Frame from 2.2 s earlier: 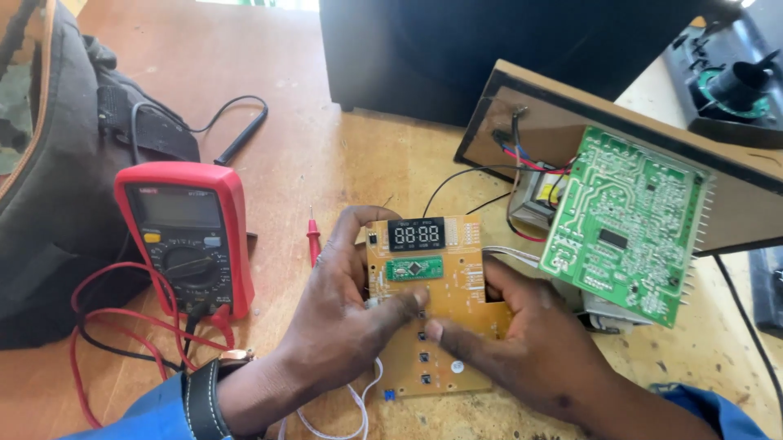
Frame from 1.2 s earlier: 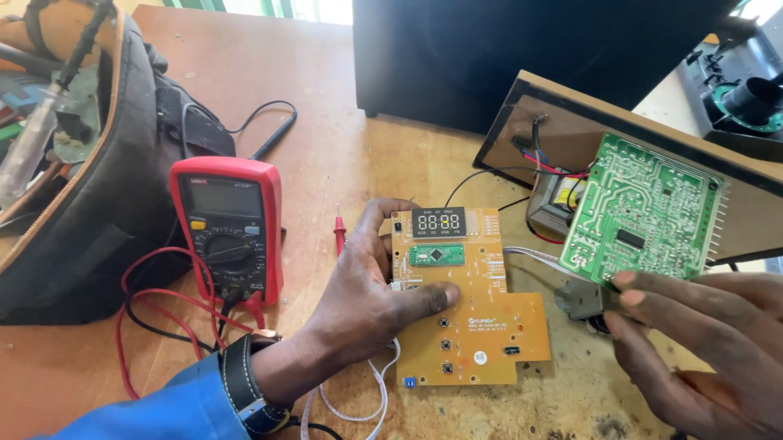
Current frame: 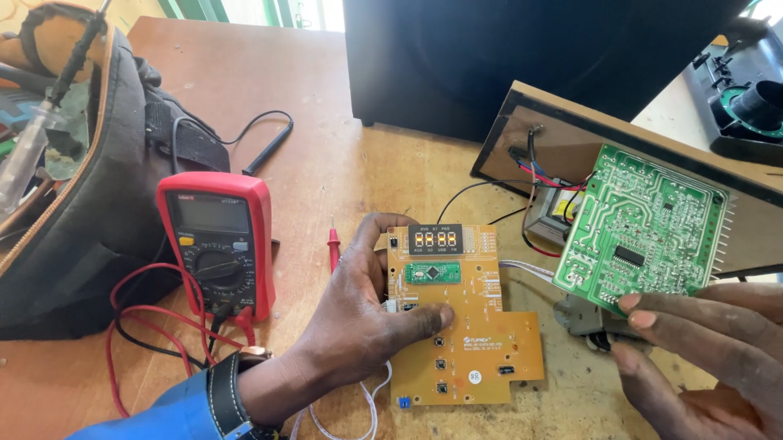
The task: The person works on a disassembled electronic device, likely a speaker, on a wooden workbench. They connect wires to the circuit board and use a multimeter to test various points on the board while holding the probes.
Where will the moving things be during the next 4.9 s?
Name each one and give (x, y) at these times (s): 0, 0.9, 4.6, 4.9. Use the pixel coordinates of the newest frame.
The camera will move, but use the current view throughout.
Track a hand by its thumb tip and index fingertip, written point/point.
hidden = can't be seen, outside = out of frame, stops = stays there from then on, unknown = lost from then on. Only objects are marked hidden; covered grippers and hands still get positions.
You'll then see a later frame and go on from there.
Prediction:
orange circuit board with digital display: (458, 317) (445, 326) (461, 337) (461, 337)
left hand: (451, 313)/(419, 237) (449, 314)/(423, 246) outside outside
right hand: (616, 349)/(638, 308) (608, 318)/(628, 313) outside outside

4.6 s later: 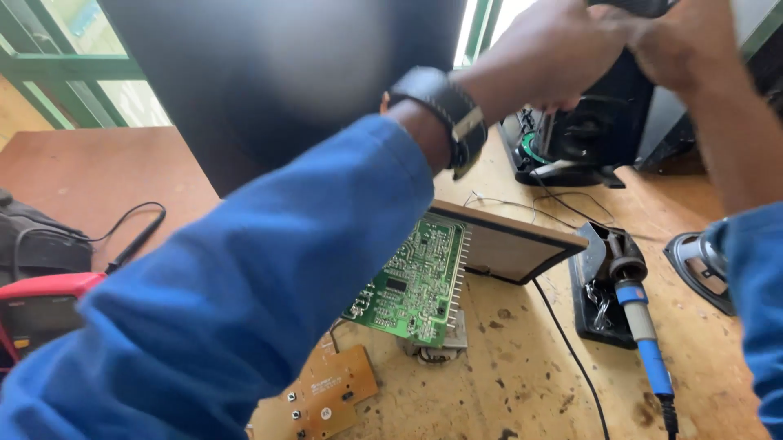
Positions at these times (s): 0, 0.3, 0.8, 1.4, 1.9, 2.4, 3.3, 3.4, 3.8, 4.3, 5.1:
wooden rear panel with green circuit board: (453, 248) (453, 248) (453, 248) (453, 248) (453, 248) (432, 247) (382, 262) (381, 264) (378, 260) (396, 270) (392, 259)
small black speaker with mesh grille: (599, 104) (503, 78) (488, 135) stops
thin audio cable with green plug: hidden (565, 172) (558, 136) (732, 156) (738, 121) (556, 218) (501, 298) (500, 312) (486, 319) (535, 260) (437, 259)
left hand: (602, 49)/(608, 46) (559, 105)/(543, 112) (533, 106)/(531, 103) (502, 93)/(481, 79) (530, 183)/(490, 171) (330, 182)/(314, 163) (323, 170)/(293, 178) (323, 177)/(296, 174) (340, 208)/(299, 172) (354, 240)/(312, 196) (366, 245)/(323, 200)
right hand: (600, 23)/(636, 4) (535, 61)/(540, 67) (530, 101)/(518, 117) (758, 170)/(748, 185) (720, 104)/(700, 124) (513, 276)/(524, 247) (467, 329)/(504, 326) (472, 338)/(501, 327) (448, 362)/(463, 333) (558, 225)/(504, 241) (440, 261)/(410, 258)

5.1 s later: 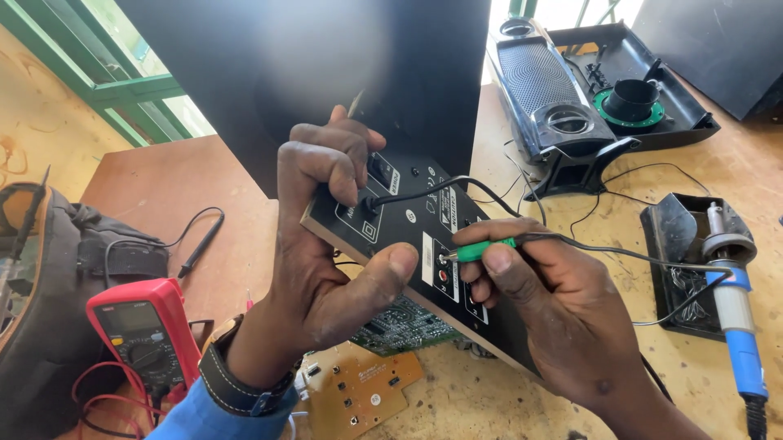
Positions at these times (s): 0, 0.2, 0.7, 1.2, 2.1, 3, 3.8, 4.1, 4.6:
wooden rear panel with green circuit board: (434, 257) (424, 255) (425, 260) (423, 252) (472, 205) (447, 235) (446, 236) (481, 219) (441, 212)
thin audio cable with green plug: (489, 248) (486, 248) (485, 247) (499, 230) (418, 176) stops
left hand: (402, 246)/(352, 200) (398, 253)/(350, 206) (412, 254)/(357, 206) (425, 261)/(361, 202) (357, 159)/(347, 162) (289, 265)/(247, 263) (275, 224)/(267, 237) (366, 193)/(316, 208) (352, 166)/(317, 190)
right hand: (493, 250)/(460, 247) (487, 247)/(455, 251) (468, 250)/(458, 250) (474, 244)/(477, 248) (564, 203)/(566, 203) (609, 340)/(575, 283) (597, 300)/(573, 250) (582, 207)/(563, 170) (519, 191)/(511, 179)

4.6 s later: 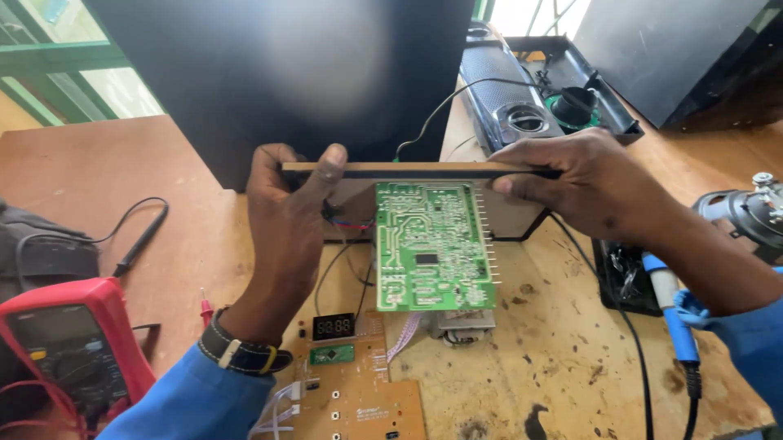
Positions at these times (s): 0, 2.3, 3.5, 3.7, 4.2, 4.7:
orange circuit board with digital display: (358, 385) (358, 385) (348, 372) (354, 363) stops
wooden rear panel with green circuit board: (422, 202) (457, 213) stops
left hand: (338, 151)/(299, 175) (337, 186)/(319, 193) (336, 318)/(328, 297) (338, 311)/(331, 291) stops
right hand: (501, 180)/(489, 170) (565, 277)/(570, 271) (582, 284)/(561, 282) (555, 311)/(525, 280) (563, 306)/(528, 287) (562, 290)/(523, 250)

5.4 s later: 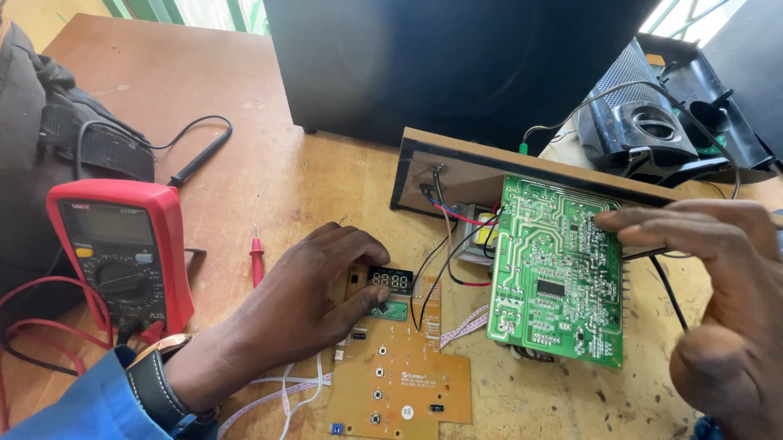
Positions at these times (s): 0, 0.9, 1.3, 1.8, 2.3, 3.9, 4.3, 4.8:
right hand: (705, 351)/(631, 229) (718, 300)/(641, 334) (748, 326)/(641, 325) (717, 351)/(641, 324) (695, 393)/(640, 329) (718, 381)/(666, 397) (716, 389)/(655, 353) (674, 368)/(650, 343)

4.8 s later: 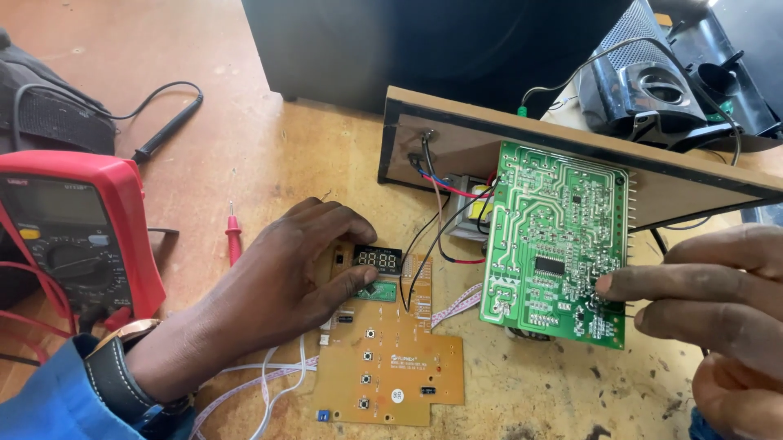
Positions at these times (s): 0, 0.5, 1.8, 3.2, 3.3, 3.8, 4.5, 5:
right hand: (669, 343)/(645, 318) (693, 339)/(642, 304) (695, 342)/(649, 322) (677, 365)/(636, 311) (676, 376)/(637, 298) (686, 361)/(644, 319) (681, 389)/(635, 319) (679, 387)/(634, 313)

